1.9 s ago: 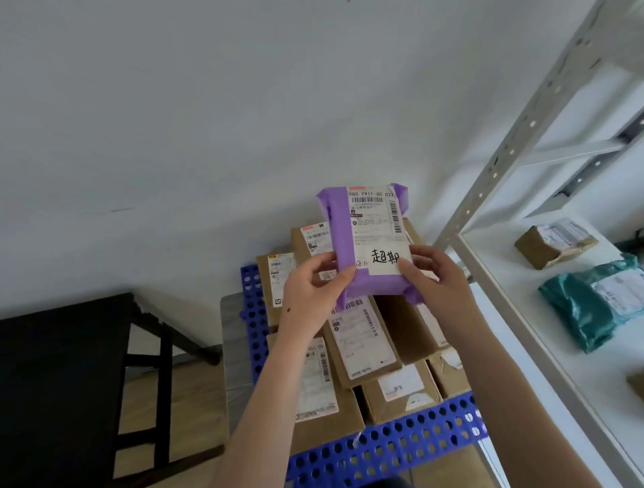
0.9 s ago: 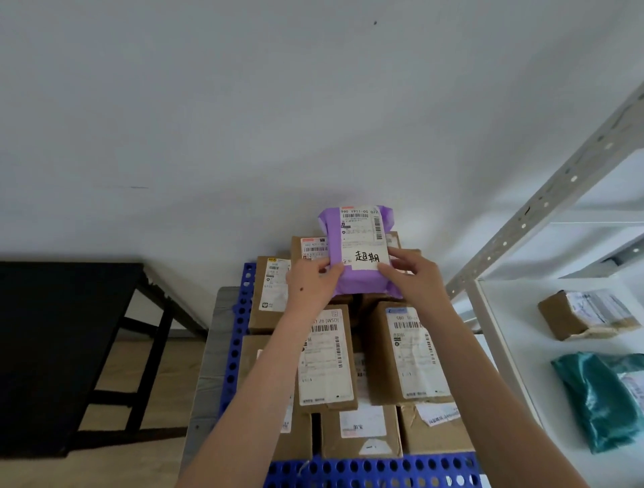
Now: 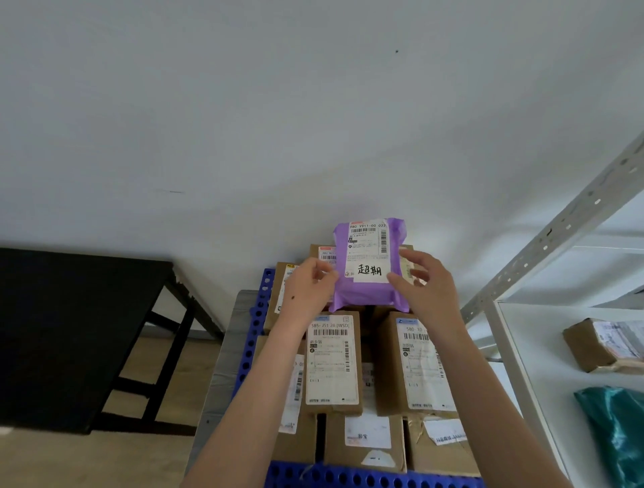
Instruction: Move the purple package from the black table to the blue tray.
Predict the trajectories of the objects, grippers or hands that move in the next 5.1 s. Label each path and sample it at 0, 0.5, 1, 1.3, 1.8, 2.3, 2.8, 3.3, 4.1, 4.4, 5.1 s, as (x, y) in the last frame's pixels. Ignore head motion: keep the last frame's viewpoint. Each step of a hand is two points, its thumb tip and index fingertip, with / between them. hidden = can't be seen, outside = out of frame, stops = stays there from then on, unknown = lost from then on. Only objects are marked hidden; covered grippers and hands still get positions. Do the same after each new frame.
left hand: (337, 269)/(334, 269) (320, 293)/(321, 299) (156, 366)/(155, 382) outside outside outside outside outside outside outside outside
right hand: (386, 271)/(398, 252) (376, 289)/(379, 278) (243, 350)/(236, 337) (55, 423)/(28, 422) outside outside outside outside outside outside outside

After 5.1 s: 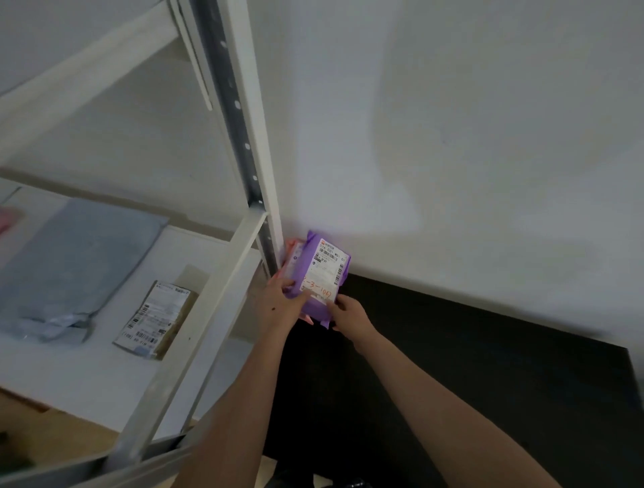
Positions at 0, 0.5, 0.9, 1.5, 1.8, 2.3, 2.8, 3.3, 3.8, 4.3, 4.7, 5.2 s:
purple package with orange handwriting: (321, 275) (339, 269) (366, 238) (403, 220) (439, 237) (540, 327) outside outside outside outside outside outside
left hand: (309, 290)/(292, 281) (326, 287)/(308, 279) (349, 278)/(330, 257) (366, 275)/(353, 246) (395, 286)/(387, 257) (478, 357)/(477, 327) outside outside outside outside outside outside
right hand: (327, 303)/(323, 300) (358, 295)/(360, 283) (396, 289)/(401, 261) (434, 294)/(444, 254) (455, 311)/(481, 279) (550, 414)/(585, 387) outside outside outside outside outside outside

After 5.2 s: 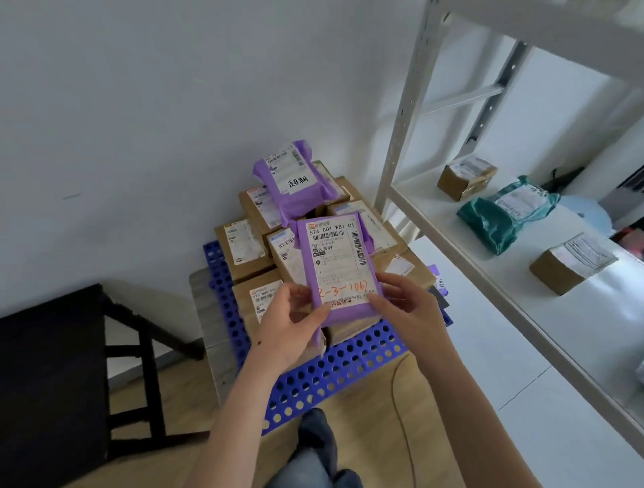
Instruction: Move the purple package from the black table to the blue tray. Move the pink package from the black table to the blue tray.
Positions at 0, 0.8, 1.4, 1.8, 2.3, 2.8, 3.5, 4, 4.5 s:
purple package with orange handwriting: (338, 267) (334, 223) (337, 229) (337, 228) (339, 227) (336, 229) (336, 229) hidden hidden
left hand: (329, 304)/(313, 294) (336, 253)/(327, 249) (326, 242)/(280, 244) (329, 239)/(284, 241) (322, 237)/(283, 240) (272, 263)/(268, 265) (11, 472)/(5, 478) outside outside
right hand: (368, 294)/(373, 274) (367, 233)/(362, 222) (368, 216)/(362, 218) (364, 221)/(359, 218) (367, 212)/(361, 209) (334, 217)/(330, 208) (127, 364)/(99, 370) outside outside

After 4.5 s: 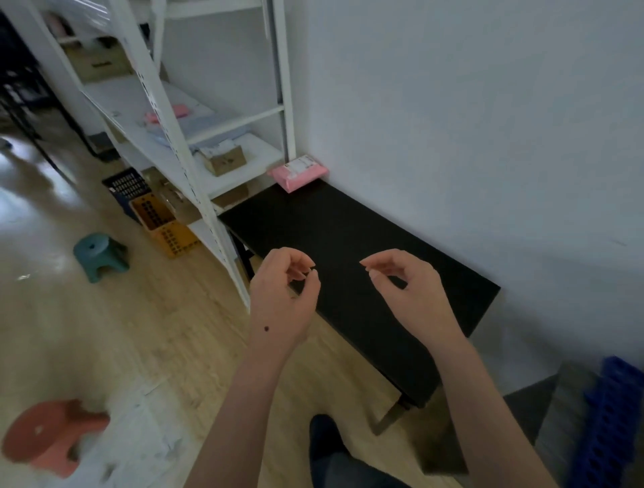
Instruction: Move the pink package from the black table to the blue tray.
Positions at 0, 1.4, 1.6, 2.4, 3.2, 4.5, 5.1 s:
pink package: (299, 172) (301, 172) (304, 178) (330, 177) (401, 185) outside outside
left hand: (314, 271)/(315, 264) (279, 168)/(284, 168) (285, 170)/(284, 169) (313, 160)/(311, 161) (363, 166)/(377, 164) (546, 458)/(612, 448) outside
right hand: (369, 274)/(361, 261) (289, 171)/(302, 171) (288, 174)/(301, 177) (320, 175)/(323, 180) (380, 184)/(395, 193) outside outside

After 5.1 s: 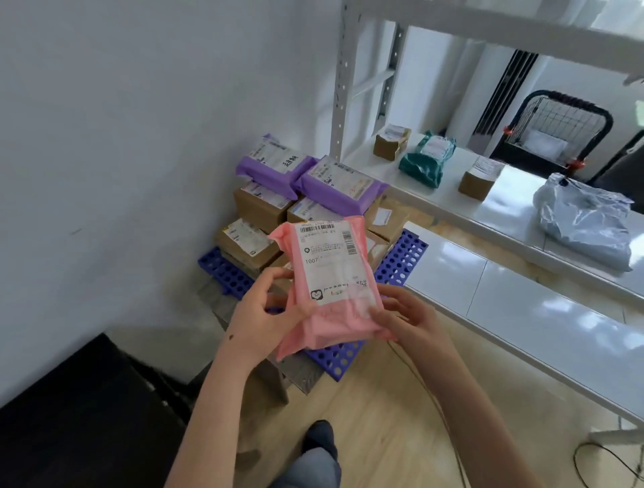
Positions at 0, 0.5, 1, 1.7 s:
pink package: (329, 283) (335, 201) (325, 135) (308, 149)
left hand: (321, 302)/(300, 274) (329, 203)/(313, 199) (327, 145)/(308, 146) (313, 154)/(291, 159)
right hand: (369, 310)/(365, 291) (371, 215)/(362, 203) (352, 139)/(346, 130) (328, 138)/(318, 139)

